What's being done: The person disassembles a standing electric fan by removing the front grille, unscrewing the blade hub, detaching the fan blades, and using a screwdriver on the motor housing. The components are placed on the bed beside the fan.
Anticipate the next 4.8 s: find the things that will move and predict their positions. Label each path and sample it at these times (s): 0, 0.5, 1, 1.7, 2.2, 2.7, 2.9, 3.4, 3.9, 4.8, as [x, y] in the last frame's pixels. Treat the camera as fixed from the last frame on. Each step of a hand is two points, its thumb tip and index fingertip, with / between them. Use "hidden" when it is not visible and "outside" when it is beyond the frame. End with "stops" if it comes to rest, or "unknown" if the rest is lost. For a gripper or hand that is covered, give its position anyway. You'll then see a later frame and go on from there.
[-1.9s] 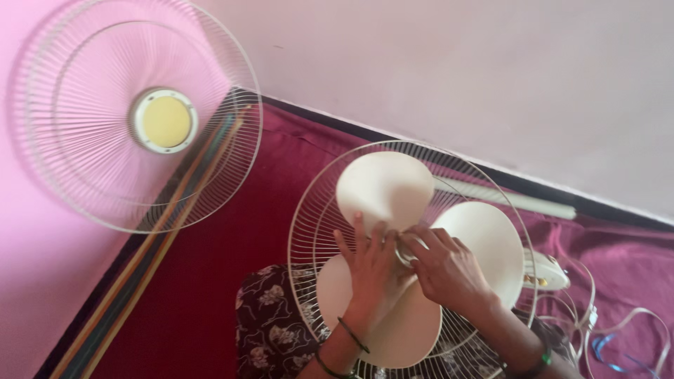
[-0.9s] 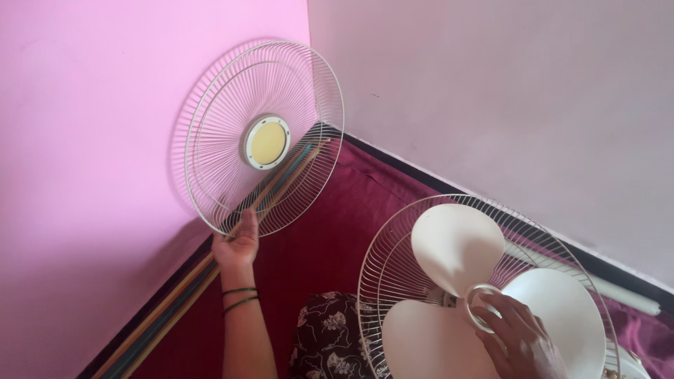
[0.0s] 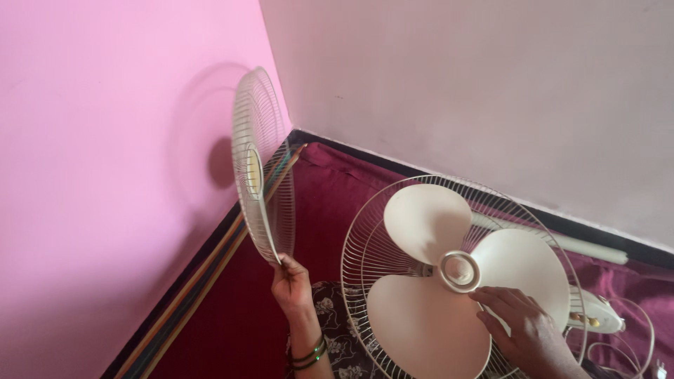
front wire grille with yellow center: [259, 171] [393, 200] [487, 262] [472, 271] [472, 275] [474, 281] [476, 277] [485, 274] [465, 277] [411, 293]
fan head with white blades and rear grille: [458, 272] [484, 285] [484, 285] [484, 285] [483, 284] [488, 283] [490, 280] [496, 279] [472, 282] [413, 294]
left hand: [269, 258]/[268, 247] [310, 304]/[297, 246] [384, 352]/[383, 313] [371, 360]/[362, 353] [365, 234]/[346, 221] [371, 241]/[364, 225] [369, 241]/[364, 221] [383, 234]/[377, 227] [377, 243]/[360, 223] [307, 244]/[310, 225]
right hand: [481, 316]/[472, 292] [593, 276]/[540, 247] [628, 330]/[617, 325] [613, 336]/[596, 322] [610, 310]/[608, 287] [616, 327]/[600, 290] [621, 325]/[600, 286] [629, 321]/[607, 290] [649, 322]/[655, 306] [523, 233]/[520, 224]

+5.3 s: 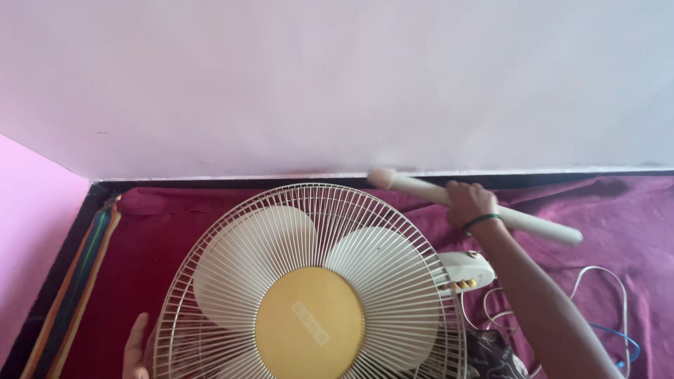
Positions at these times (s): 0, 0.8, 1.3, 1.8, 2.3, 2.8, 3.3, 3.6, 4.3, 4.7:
front wire grille with yellow center: [310, 318] [334, 354] [334, 354] [334, 354] [334, 354] [334, 354] [327, 346] [328, 341] [353, 358] [353, 358]
fan head with white blades and rear grille: [312, 320] [332, 356] [332, 356] [332, 356] [332, 356] [332, 356] [319, 337] [315, 331] [303, 328] [297, 326]
white fan stand pole: [474, 207] outside [489, 378] [503, 357] [543, 323] [616, 245] [625, 281] [600, 277] [577, 268] [574, 264]
left hand: [131, 360]/[143, 321] outside outside outside outside [511, 356]/[505, 322] outside/[484, 340] outside/[470, 328] [478, 303]/[479, 245] [464, 281]/[457, 240]
right hand: [454, 206]/[454, 195] [520, 374]/[531, 357] [426, 317]/[447, 291] [452, 295]/[466, 275] [515, 274]/[520, 255] [603, 249]/[604, 235] [591, 277]/[591, 265] [567, 280]/[569, 265] [559, 270]/[556, 255] [557, 265]/[553, 253]

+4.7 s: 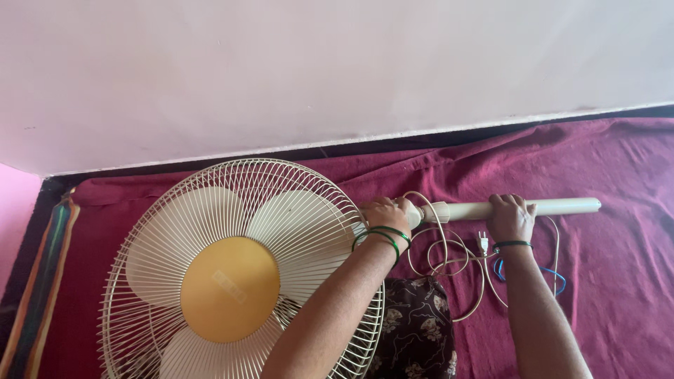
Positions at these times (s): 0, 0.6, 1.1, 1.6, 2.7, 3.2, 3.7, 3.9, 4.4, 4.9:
front wire grille with yellow center: [231, 288] [231, 288] [231, 288] [231, 288] [250, 286] [245, 291] [244, 287] [243, 289] [234, 303] [231, 309]
fan head with white blades and rear grille: [244, 290] [243, 293] [249, 297] [258, 293] [272, 277] [271, 279] [275, 276] stops
white fan stand pole: [511, 210] [498, 195] [498, 189] [495, 189] stops
left hand: [402, 234]/[396, 196] [391, 242]/[395, 198] [393, 238]/[392, 197] [398, 236]/[390, 209] [354, 254]/[342, 205] [287, 326]/[269, 267] [284, 325]/[269, 272] stops
right hand: [495, 212]/[491, 202] [476, 207]/[477, 191] [459, 208]/[458, 190] [441, 213]/[438, 196] [449, 212]/[443, 192] [406, 223]/[393, 202] [398, 224]/[391, 202] [398, 222]/[390, 202] [400, 219]/[391, 202] [409, 217]/[407, 200]

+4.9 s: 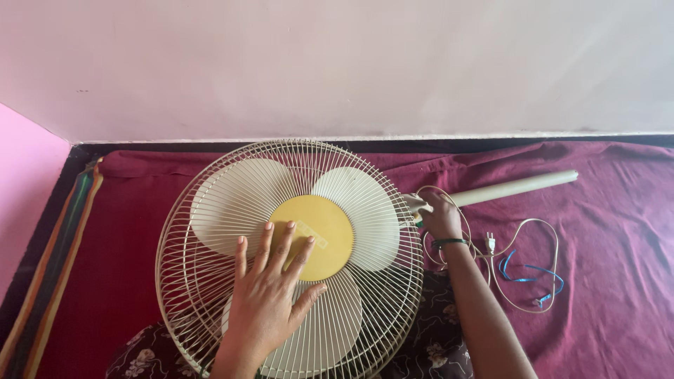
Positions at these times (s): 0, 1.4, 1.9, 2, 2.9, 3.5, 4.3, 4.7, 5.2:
front wire grille with yellow center: [303, 244] [286, 252] [283, 255] [283, 256] [288, 257] [283, 259] [282, 258] [286, 255] [288, 256]
fan head with white blades and rear grille: [301, 253] [281, 262] [275, 268] [275, 269] [276, 278] [266, 284] [254, 285] [260, 281] [262, 280]
left hand: [323, 285]/[309, 237] [265, 288]/[236, 239] [200, 292]/[130, 281] [201, 293]/[136, 282] [204, 296]/[146, 276] [235, 295]/[185, 261] [195, 300]/[143, 289] [199, 299]/[147, 284] [200, 301]/[149, 280]
right hand: [422, 212]/[421, 196] [400, 234]/[401, 205] [400, 236]/[399, 208] [401, 236]/[401, 208] [406, 236]/[401, 208] [389, 249]/[402, 215] [400, 255]/[401, 223] [412, 251]/[404, 225] [417, 250]/[407, 226]

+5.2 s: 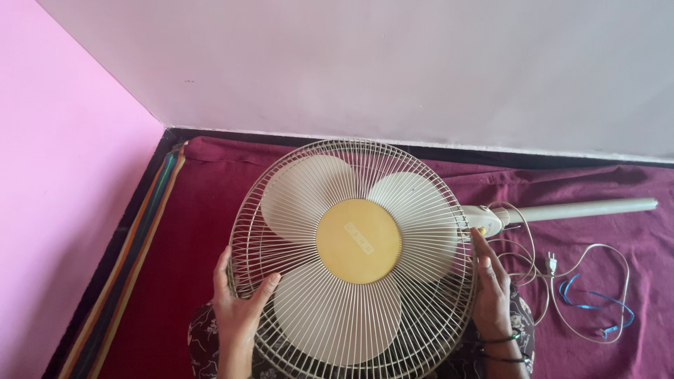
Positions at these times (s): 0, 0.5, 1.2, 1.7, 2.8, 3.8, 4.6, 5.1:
front wire grille with yellow center: [357, 244] [354, 242] [357, 239] [359, 239] [341, 212] [331, 161] [257, 166] [211, 124]
fan head with white blades and rear grille: [356, 255] [354, 252] [358, 252] [359, 252] [341, 215] stops
left hand: [276, 273]/[232, 249] [272, 268]/[222, 254] [272, 255]/[230, 248] [278, 256]/[232, 250] [334, 253]/[297, 206] [363, 294]/[359, 283] [223, 241]/[228, 228] [124, 212]/[108, 188]
right hand: [488, 255]/[475, 231] [477, 262]/[476, 234] [472, 256]/[477, 234] [478, 254]/[478, 231] [491, 214]/[466, 208] [541, 119]/[492, 97] [387, 63]/[353, 56] [283, 68]/[260, 38]

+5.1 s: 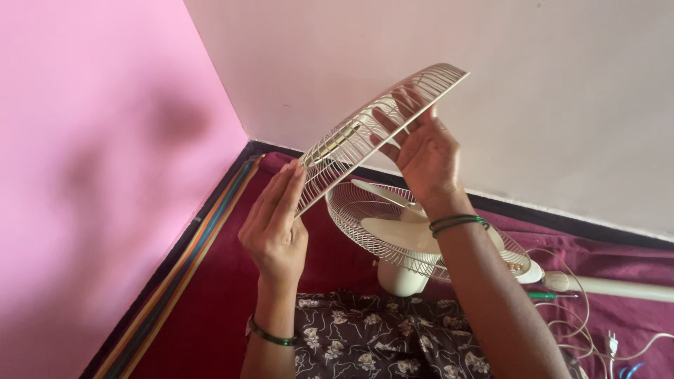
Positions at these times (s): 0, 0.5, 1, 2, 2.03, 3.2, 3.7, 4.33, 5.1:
front wire grille with yellow center: [353, 139] [295, 158] [246, 181] [209, 191] [210, 192] [285, 228] stops
fan head with white blades and rear grille: [416, 232] [416, 232] [416, 232] [416, 232] [416, 232] [419, 227] [427, 232] [434, 264] [422, 280]
left hand: [289, 190]/[301, 167] [215, 211]/[204, 182] [160, 223]/[140, 211] [126, 230]/[109, 222] [125, 231]/[106, 222] [348, 199]/[343, 182] [345, 214]/[339, 182] [339, 283]/[338, 230] [325, 321]/[331, 272]
right hand: [433, 107]/[409, 83] [299, 122]/[289, 105] [194, 182]/[198, 163] [212, 260]/[220, 238] [211, 259]/[219, 237] [396, 229]/[401, 200] [423, 253]/[420, 226] [426, 332]/[422, 292] [423, 271]/[432, 263]

